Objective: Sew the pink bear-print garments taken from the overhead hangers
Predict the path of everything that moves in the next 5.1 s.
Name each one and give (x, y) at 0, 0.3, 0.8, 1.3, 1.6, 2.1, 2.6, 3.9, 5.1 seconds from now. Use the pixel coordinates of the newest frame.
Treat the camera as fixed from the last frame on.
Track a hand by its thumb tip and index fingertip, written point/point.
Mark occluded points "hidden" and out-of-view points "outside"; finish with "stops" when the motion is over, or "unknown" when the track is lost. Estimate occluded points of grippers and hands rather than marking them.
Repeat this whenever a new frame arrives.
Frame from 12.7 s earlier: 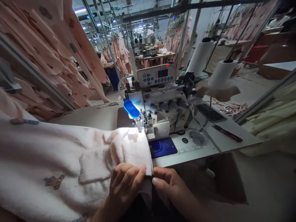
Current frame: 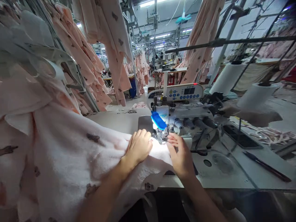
pink bear-print garment: (79, 163) (78, 158) (76, 161) (80, 160) (85, 152) (89, 150) (89, 149) (95, 147) (90, 157)
left hand: (150, 139)/(148, 141) (154, 147)/(152, 149) (159, 155)/(154, 159) (105, 111)/(95, 113) (158, 144)/(155, 147) (156, 139)/(151, 143) (154, 136)/(152, 141) (152, 133)/(153, 132) (162, 187)/(169, 183)
right hand: (169, 143)/(169, 135) (167, 152)/(163, 146) (166, 161)/(164, 156) (154, 147)/(154, 152) (162, 152)/(162, 154) (165, 150)/(167, 148) (165, 151)/(164, 141) (165, 148)/(163, 144) (174, 187)/(166, 196)

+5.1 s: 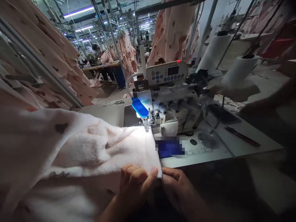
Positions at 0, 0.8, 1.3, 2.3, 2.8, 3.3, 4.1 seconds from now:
pink bear-print garment: (76, 157) (68, 150) (79, 146) (16, 177) outside stops
left hand: (149, 174)/(154, 170) (141, 157)/(148, 145) (135, 136)/(143, 125) (101, 133)/(97, 116) unknown
right hand: (159, 173)/(153, 182) (160, 153)/(155, 154) (152, 132)/(149, 131) unknown

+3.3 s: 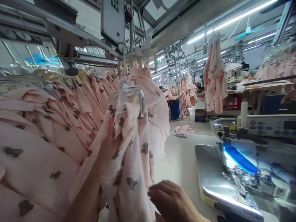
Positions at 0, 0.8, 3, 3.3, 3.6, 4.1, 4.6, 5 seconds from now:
pink bear-print garment: (62, 173) (123, 172) (74, 212) (144, 184) (146, 170) (155, 161) (157, 153) (161, 153)
right hand: (151, 196)/(146, 199) (127, 143)/(124, 150) (148, 219)/outside outside (238, 220)/outside outside/(264, 208) (257, 211)/(261, 210) (261, 217)/(246, 198)

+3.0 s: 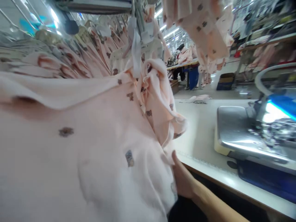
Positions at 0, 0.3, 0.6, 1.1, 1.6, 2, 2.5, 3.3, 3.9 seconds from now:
pink bear-print garment: (111, 148) (162, 135) (163, 125) (173, 117) (176, 110) (179, 110) (184, 111) (183, 117) (185, 116)
right hand: (168, 154)/(152, 168) (224, 173)/(219, 173) (259, 157)/(258, 165) (290, 165)/outside (283, 153)/(287, 153) (286, 157)/(271, 145) (286, 174)/(290, 162) outside outside

